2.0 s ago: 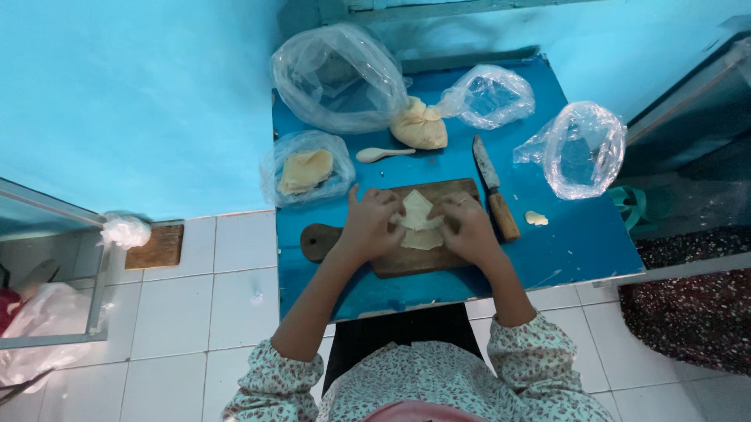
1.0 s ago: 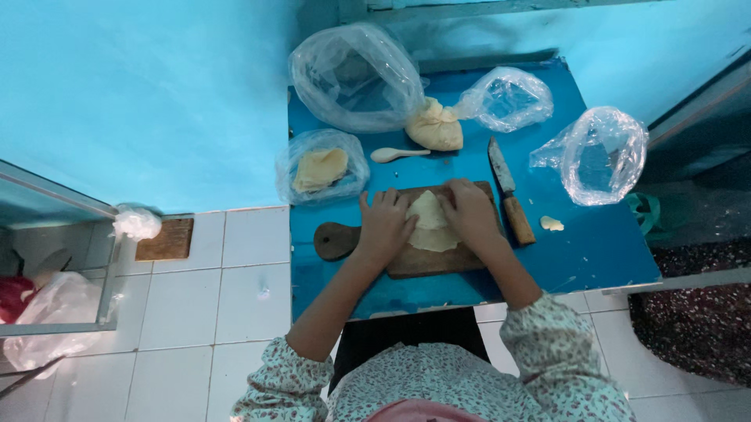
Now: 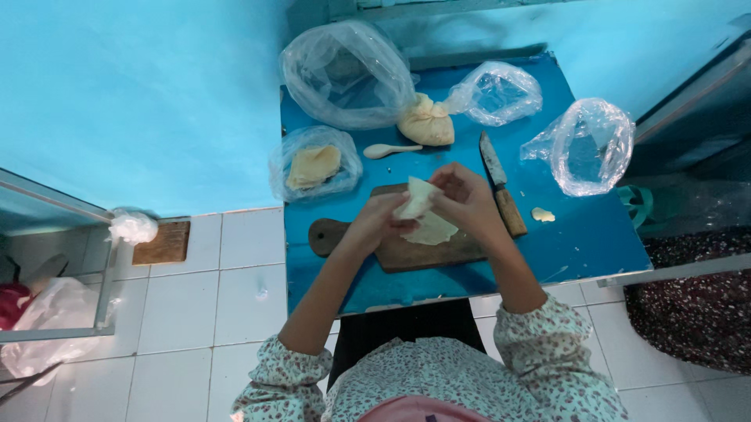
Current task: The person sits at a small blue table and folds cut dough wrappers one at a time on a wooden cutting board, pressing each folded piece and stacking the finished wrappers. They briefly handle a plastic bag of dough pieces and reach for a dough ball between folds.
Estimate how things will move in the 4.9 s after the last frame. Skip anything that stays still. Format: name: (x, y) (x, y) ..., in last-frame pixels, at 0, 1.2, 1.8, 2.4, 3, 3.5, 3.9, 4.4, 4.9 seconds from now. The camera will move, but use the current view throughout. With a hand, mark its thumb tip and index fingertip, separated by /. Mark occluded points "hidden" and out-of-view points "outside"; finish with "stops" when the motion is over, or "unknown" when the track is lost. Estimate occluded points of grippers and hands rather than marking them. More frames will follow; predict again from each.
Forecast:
pale triangular dough wrapper: (417, 199) (428, 225) (431, 236) (433, 239) (434, 239) (430, 235) stops
left hand: (403, 196)/(416, 201) (414, 239)/(408, 221) (413, 241)/(407, 230) (422, 251)/(415, 246) (429, 254)/(426, 248) (421, 258)/(426, 248) (415, 258)/(422, 248) (418, 256)/(421, 250) (421, 240)/(423, 233)
right hand: (431, 194)/(433, 183) (443, 236)/(448, 210) (442, 235)/(444, 207) (451, 250)/(460, 244) (453, 246)/(458, 241) (442, 246)/(448, 234) (445, 255)/(443, 236) (441, 258)/(440, 233) (444, 247)/(442, 229)

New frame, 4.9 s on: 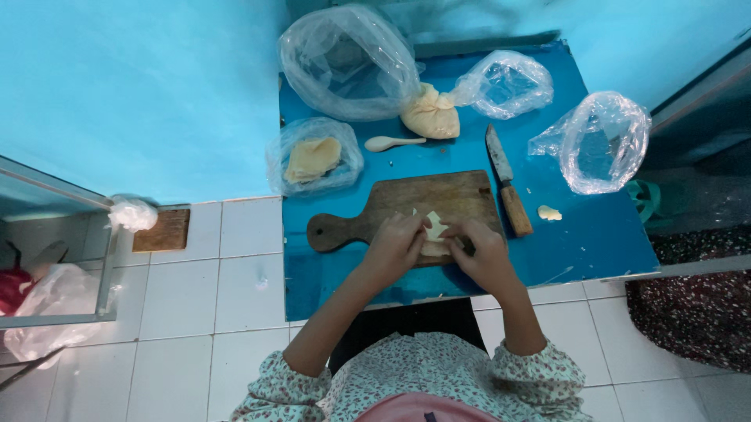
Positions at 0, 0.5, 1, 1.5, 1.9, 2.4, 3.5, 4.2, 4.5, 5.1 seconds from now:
left hand: (423, 236)/(426, 230) (425, 233)/(428, 221) (428, 233)/(426, 229) (425, 228)/(427, 221) (423, 236)/(423, 226) (420, 215)/(423, 212) (415, 227)/(420, 226) (413, 234)/(417, 229) (403, 240)/(417, 229) (413, 253)/(413, 239)
right hand: (447, 244)/(445, 226) (446, 239)/(445, 235) (442, 243)/(442, 237) (446, 234)/(446, 225) (443, 235)/(446, 225) (443, 217)/(452, 211) (457, 239)/(446, 228) (452, 238)/(453, 232) (463, 239)/(465, 224) (460, 244)/(459, 234)

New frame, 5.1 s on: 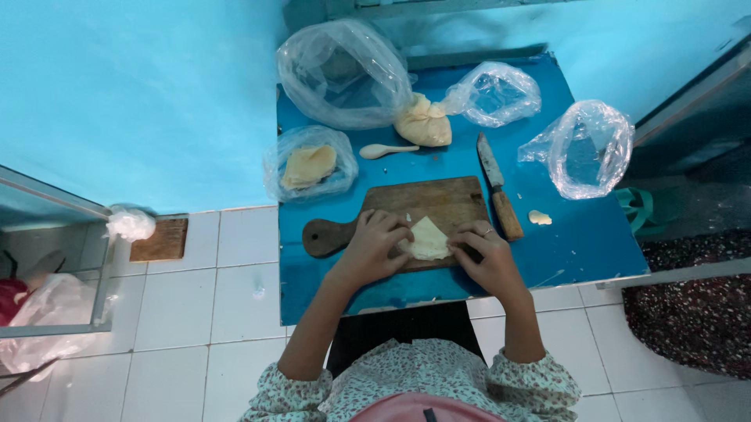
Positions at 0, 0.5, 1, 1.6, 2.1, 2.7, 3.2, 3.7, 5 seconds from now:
pale triangular dough wrapper: (427, 238) (425, 238) (424, 234) (417, 236) (422, 225) (424, 233) (417, 233) (418, 233) (423, 205)
left hand: (407, 258)/(407, 244) (411, 261)/(410, 227) (409, 253)/(407, 225) (413, 258)/(406, 222) (401, 241)/(408, 223) (399, 250)/(404, 238) (402, 254)/(407, 217) (402, 241)/(406, 220) (406, 217)/(410, 206)
right hand: (453, 249)/(452, 239) (445, 254)/(449, 233) (448, 248)/(448, 233) (445, 236)/(438, 231) (438, 230)/(436, 223) (453, 233)/(453, 231) (422, 253)/(427, 235) (416, 260)/(425, 232) (440, 219)/(438, 209)

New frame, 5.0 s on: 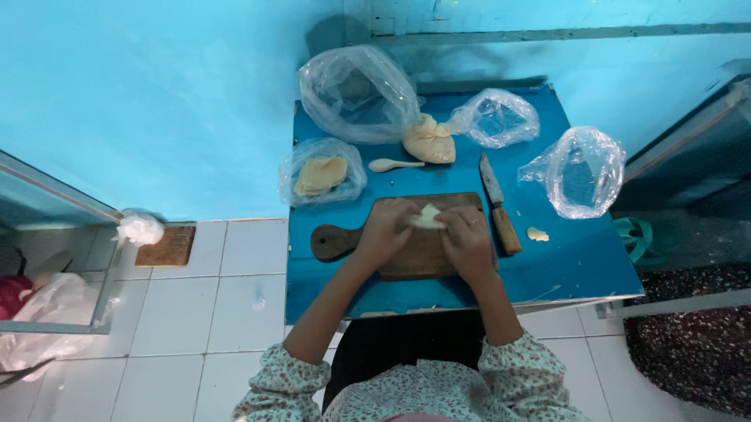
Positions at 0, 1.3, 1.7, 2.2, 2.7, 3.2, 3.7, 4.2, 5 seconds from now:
pale triangular dough wrapper: (427, 217) (426, 246) (426, 246) (426, 248) (429, 245) (433, 239) (433, 231) (435, 234) (434, 223)
left hand: (410, 228)/(415, 217) (397, 216)/(387, 204) (381, 218)/(375, 204) (412, 243)/(414, 235) (409, 244)/(417, 230) (423, 238)/(419, 221) (428, 229)/(423, 214) (442, 221)/(435, 213) (425, 221)/(419, 211)
right hand: (443, 231)/(441, 222) (448, 262)/(442, 258) (444, 266)/(441, 258) (437, 246)/(440, 229) (435, 230)/(444, 224) (435, 227)/(440, 218) (434, 219)/(442, 212) (440, 217)/(448, 206) (446, 223)/(450, 209)

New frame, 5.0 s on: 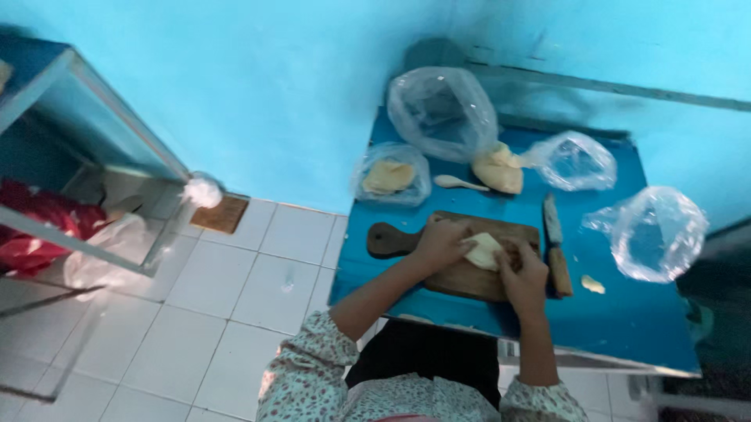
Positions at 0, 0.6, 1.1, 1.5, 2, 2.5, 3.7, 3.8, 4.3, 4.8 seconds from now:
pale triangular dough wrapper: (483, 250) (480, 254) (477, 250) (478, 249) (478, 255) (479, 255) (478, 243) (482, 246) (474, 251) (468, 250)
left hand: (475, 246)/(470, 235) (462, 248)/(465, 243) (466, 251)/(469, 241) (464, 251)/(468, 241) (467, 258)/(467, 240) (470, 256)/(463, 251) (464, 245)/(473, 222) (469, 248)/(479, 222) (457, 252)/(463, 233) (455, 244)/(450, 229)
right hand: (497, 253)/(504, 240) (480, 268)/(487, 250) (476, 261)/(479, 257) (472, 268)/(475, 256) (495, 261)/(495, 254) (490, 264)/(489, 255) (486, 260)/(493, 246) (489, 260)/(492, 247) (491, 256)/(496, 242) (490, 261)/(493, 259)

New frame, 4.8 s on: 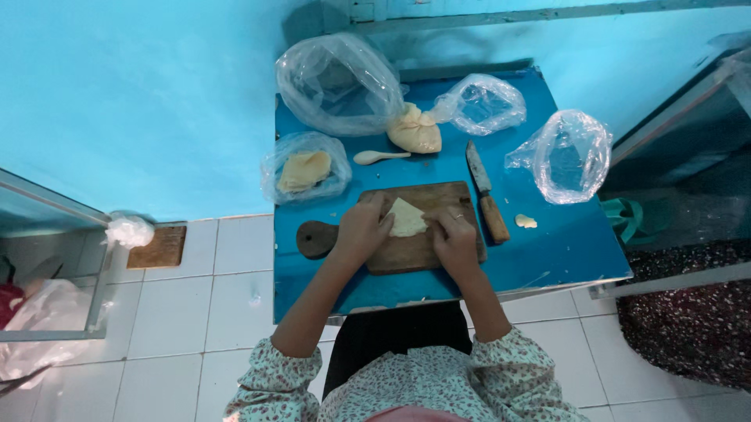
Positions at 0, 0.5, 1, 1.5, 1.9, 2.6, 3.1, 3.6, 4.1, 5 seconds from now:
left hand: (392, 216)/(384, 202) (413, 231)/(412, 209) (410, 230)/(409, 215) (408, 223)/(406, 219) (407, 224)/(406, 217) (396, 212)/(398, 204) (398, 215)/(397, 194) (397, 216)/(403, 206) (396, 229)/(398, 215) (391, 226)/(391, 209)

